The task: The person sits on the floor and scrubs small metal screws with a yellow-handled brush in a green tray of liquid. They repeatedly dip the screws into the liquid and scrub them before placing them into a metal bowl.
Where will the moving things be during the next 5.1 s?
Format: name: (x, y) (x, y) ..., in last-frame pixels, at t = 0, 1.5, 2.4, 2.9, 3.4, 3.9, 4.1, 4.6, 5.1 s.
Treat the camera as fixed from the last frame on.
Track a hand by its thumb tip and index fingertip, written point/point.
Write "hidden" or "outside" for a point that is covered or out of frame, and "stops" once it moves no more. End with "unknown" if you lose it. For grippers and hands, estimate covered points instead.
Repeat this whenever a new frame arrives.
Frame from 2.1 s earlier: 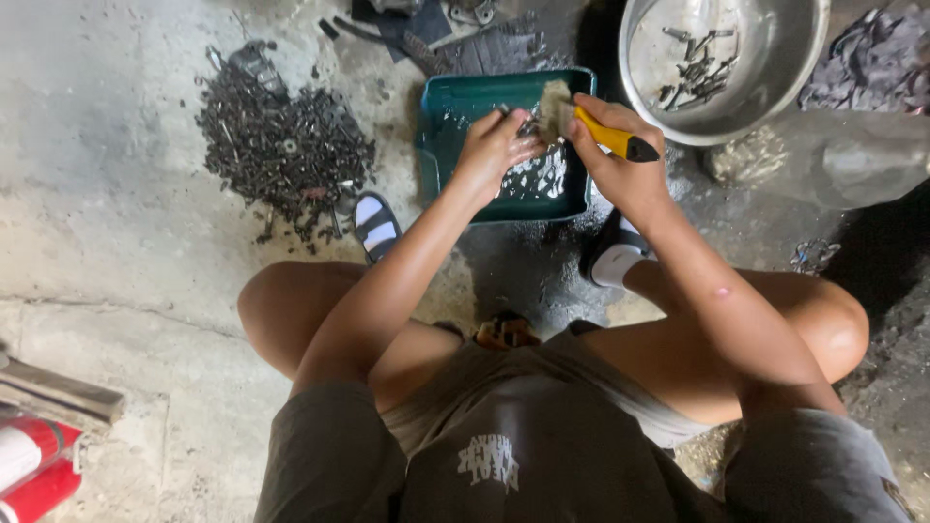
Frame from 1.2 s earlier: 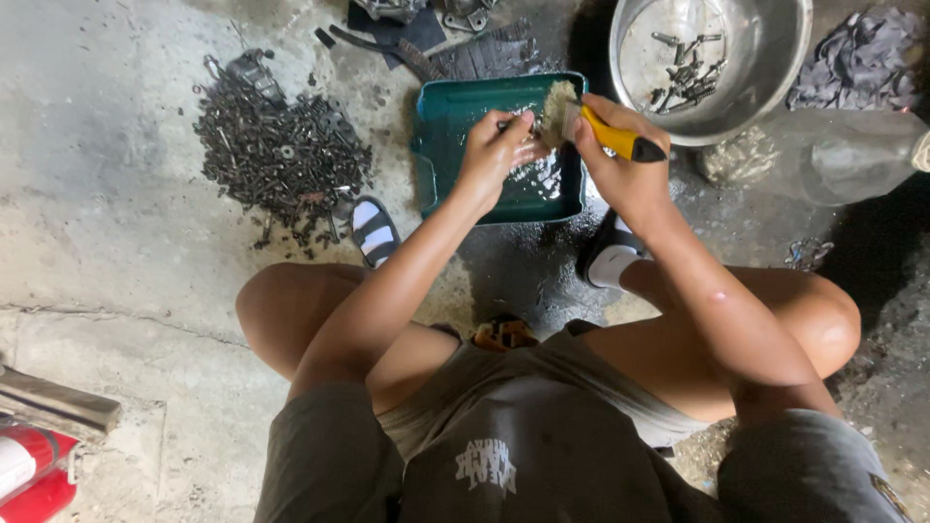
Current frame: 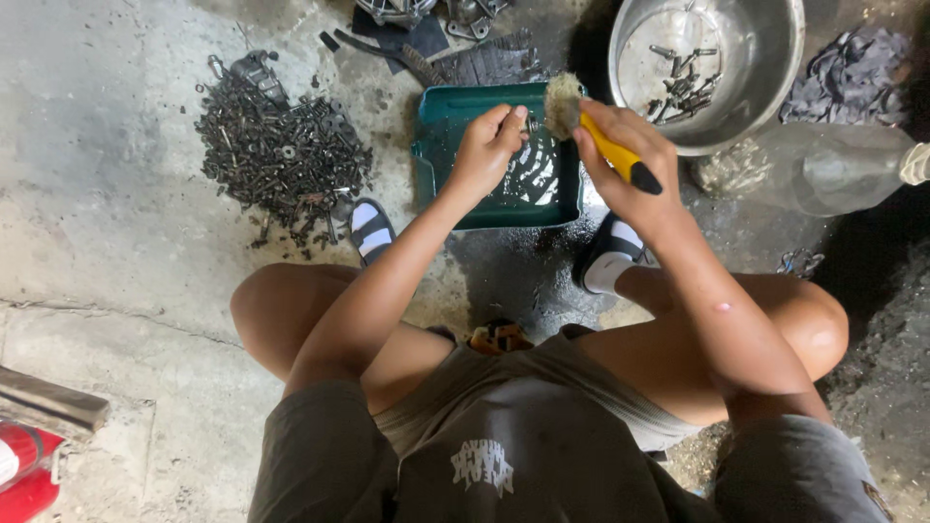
yellow-handled brush: (602, 139) (590, 171) (551, 155) (550, 165) (615, 142) (587, 160) (606, 149) (594, 166) (601, 170)
metal bolt: (529, 125) (504, 126) (513, 137) (498, 146) (512, 142) (515, 139) (513, 138) (505, 128) (508, 132)
left hand: (524, 110)/(520, 135) (510, 109)/(492, 152) (514, 109)/(511, 144) (492, 121)/(498, 150) (556, 181)/(518, 136) (510, 131)/(513, 150) (510, 130)/(514, 150) (500, 119)/(488, 147) (504, 120)/(507, 137)
right hand: (577, 135)/(583, 107) (567, 183)/(552, 158) (541, 161)/(541, 143) (536, 172)/(541, 146) (595, 152)/(579, 132) (576, 168)/(569, 133) (581, 159)/(581, 123) (570, 172)/(565, 141) (573, 171)/(575, 144)

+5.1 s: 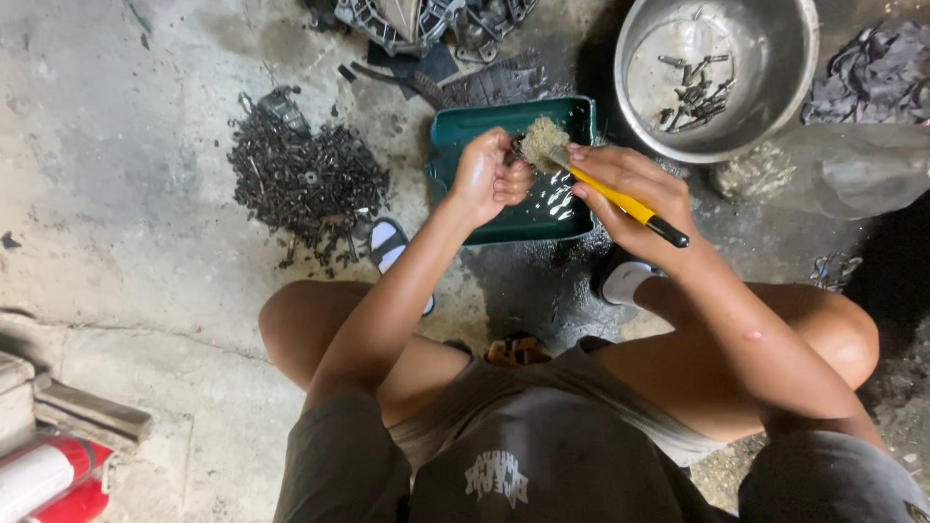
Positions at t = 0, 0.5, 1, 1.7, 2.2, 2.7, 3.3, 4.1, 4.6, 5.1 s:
yellow-handled brush: (599, 185) (615, 155) (596, 167) (602, 182) (618, 167) (623, 178) (662, 160) (615, 205) (604, 202) (607, 198)
metal bolt: (513, 150) (521, 153) hidden hidden (528, 150) (531, 159) (546, 162) (538, 164) stops
left hand: (509, 139)/(512, 155) (519, 121)/(529, 148) (518, 129)/(530, 155) (528, 135)/(536, 160) (528, 121)/(543, 135) (532, 128)/(543, 150) (548, 128)/(563, 150) (546, 128)/(544, 163) (538, 136)/(546, 160) (540, 133)/(529, 169)
right hand: (572, 187)/(571, 161) (583, 165)/(588, 133) (564, 181)/(565, 155) (575, 180)/(576, 160) (587, 176)/(593, 156) (582, 175)/(583, 146) (627, 125)/(620, 130) (579, 171)/(576, 163) (569, 190)/(567, 178) (574, 178)/(571, 171)

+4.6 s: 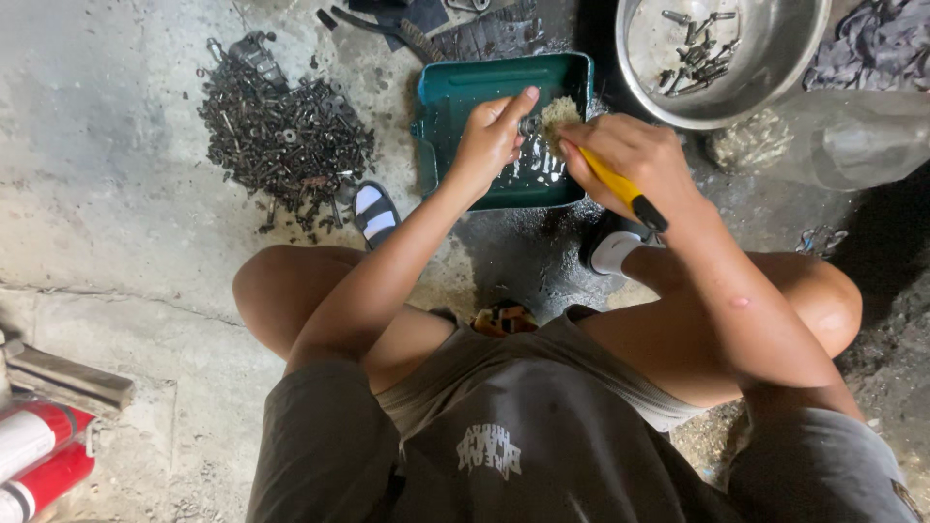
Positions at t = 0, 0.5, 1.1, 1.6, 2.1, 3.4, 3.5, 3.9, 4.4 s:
yellow-handled brush: (602, 167) (604, 163) (574, 131) (551, 142) (627, 124) (612, 162) (598, 190) (610, 153) (591, 175)
metal bolt: (527, 126) (529, 123) (504, 106) (484, 121) (521, 105) hidden hidden hidden hidden
left hand: (533, 94)/(541, 121) (536, 92)/(522, 130) (499, 77)/(509, 113) (473, 88)/(491, 135) (507, 92)/(516, 132) (528, 95)/(535, 141) (534, 97)/(539, 142) (527, 93)/(526, 147) (523, 79)/(532, 111)
right hand: (565, 153)/(563, 140) (571, 140)/(568, 133) (550, 123)/(548, 120) (536, 155)/(539, 122) (577, 131)/(579, 101) (572, 144)/(597, 153) (569, 160)/(588, 165) (570, 153)/(576, 127) (553, 166)/(551, 131)

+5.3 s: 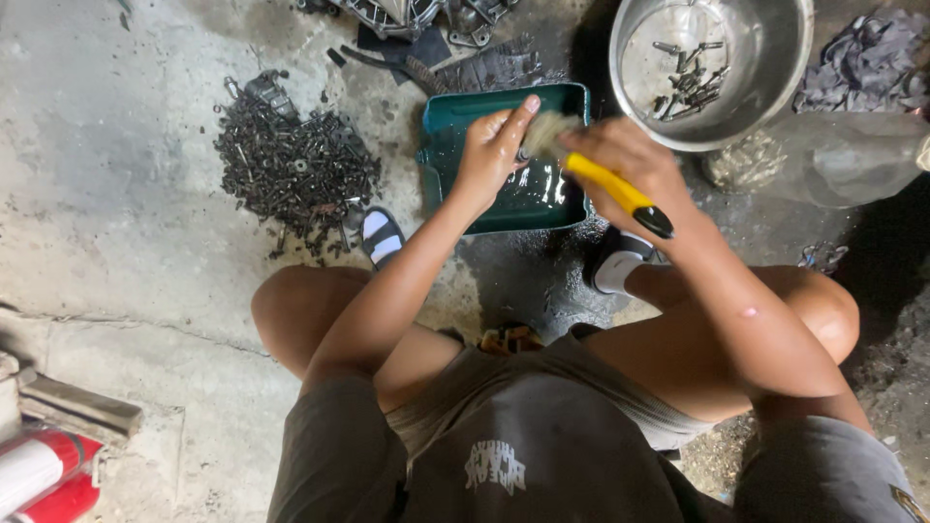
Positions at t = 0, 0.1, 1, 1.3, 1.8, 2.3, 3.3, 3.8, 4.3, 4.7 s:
yellow-handled brush: (593, 173) (604, 172) (587, 195) (598, 183) (609, 172) (610, 164) (683, 107) (668, 106) (657, 89) (600, 157)
metal bolt: (520, 154) hidden hidden hidden (527, 141) (528, 140) (538, 128) (546, 137) (549, 144) (557, 145)
left hand: (533, 107)/(532, 137) (536, 106)/(536, 139) (533, 105)/(539, 142) (537, 102)/(550, 130) (537, 108)/(522, 136) (526, 109)/(526, 122) (552, 135)/(559, 113) (558, 148)/(559, 124) (559, 154)/(556, 142) (554, 141)/(555, 139)
right hand: (565, 169)/(561, 143) (564, 175)/(565, 145) (562, 171)/(564, 155) (567, 168)/(581, 158) (570, 159)/(577, 141) (569, 162)/(581, 135) (611, 134)/(616, 115) (603, 155)/(607, 132) (599, 144)/(612, 118) (595, 178)/(582, 147)

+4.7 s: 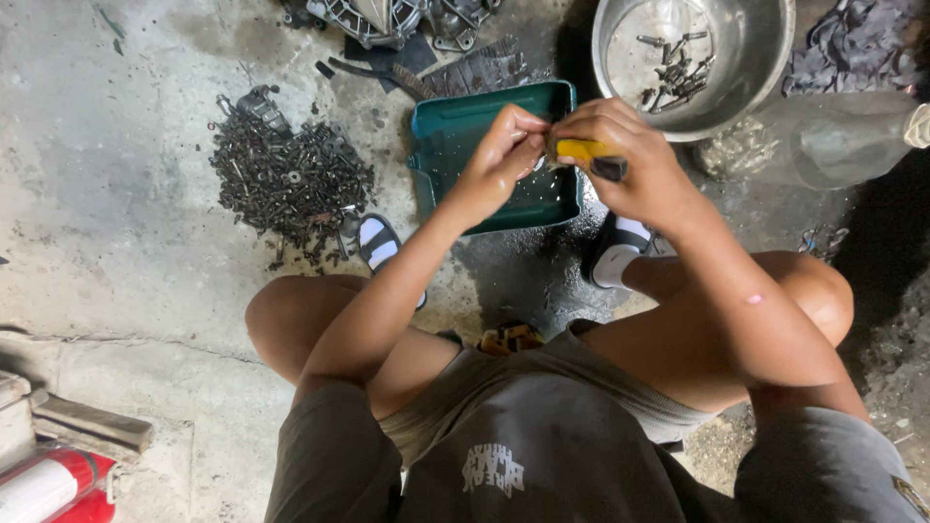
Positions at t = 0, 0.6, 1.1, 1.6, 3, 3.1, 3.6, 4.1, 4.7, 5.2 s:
yellow-handled brush: (581, 151) (622, 86) (610, 82) (538, 189) (608, 100) (610, 95) (554, 167) (584, 98) (662, 96) (600, 155)
metal bolt: (541, 142) (545, 159) (550, 158) hidden (537, 155) (535, 155) (535, 154) (535, 154) (517, 134) (508, 149)
left hand: (537, 138)/(539, 136) (549, 161)/(541, 146) (553, 162)/(548, 149) (519, 148)/(515, 155) (538, 167)/(535, 149) (538, 163)/(534, 145) (528, 138)/(522, 146) (542, 161)/(536, 148) (505, 128)/(512, 130) (512, 127)/(509, 139)
right hand: (578, 172)/(562, 142) (569, 143)/(582, 120) (566, 140)/(575, 124) (573, 186)/(542, 157) (564, 137)/(562, 128) (561, 138)/(565, 124) (566, 173)/(552, 142) (556, 144)/(567, 124) (587, 128)/(597, 105) (567, 152)/(569, 131)

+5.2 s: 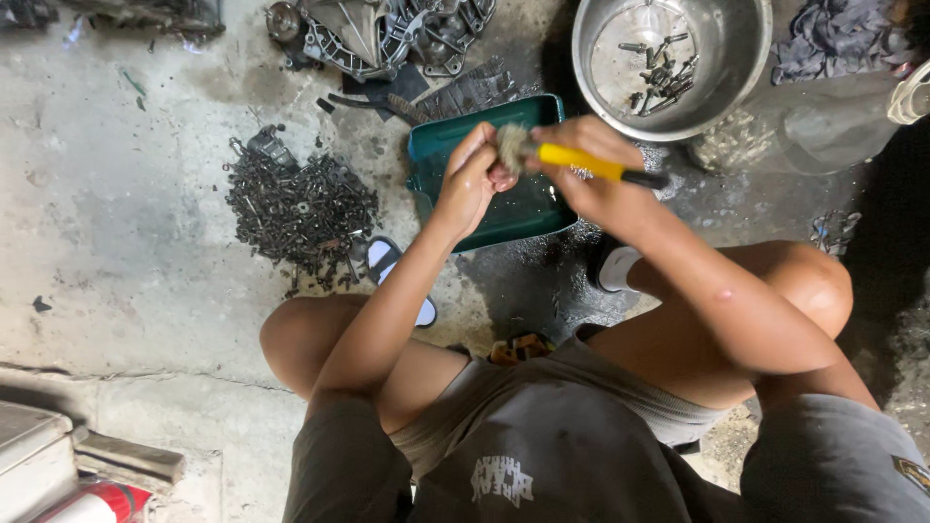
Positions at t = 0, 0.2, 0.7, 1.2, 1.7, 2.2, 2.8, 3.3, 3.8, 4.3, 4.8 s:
yellow-handled brush: (575, 160) (578, 162) (612, 141) (609, 123) (627, 96) (648, 92) (663, 120) (636, 123) (636, 126) (627, 123) (543, 160)
metal bolt: (494, 163) (501, 163) (516, 164) (512, 158) (515, 146) (526, 148) (525, 146) (534, 154) (534, 148) (518, 141) (469, 147)
left hand: (496, 142)/(494, 153) (496, 146)/(498, 152) (507, 148)/(509, 157) (508, 141)/(505, 150) (509, 145)/(508, 137) (512, 142)/(514, 138) (513, 140)/(518, 138) (524, 142)/(529, 141) (526, 139)/(533, 140) (511, 137)/(517, 136) (464, 139)/(481, 128)
right hand: (545, 160)/(544, 140) (540, 160)/(546, 139) (546, 159)/(556, 142) (556, 142)/(564, 129) (564, 124)/(570, 108) (576, 132)/(590, 113) (579, 145)/(593, 131) (586, 145)/(593, 139) (577, 146)/(591, 136) (563, 150)/(577, 133) (526, 163)/(546, 153)

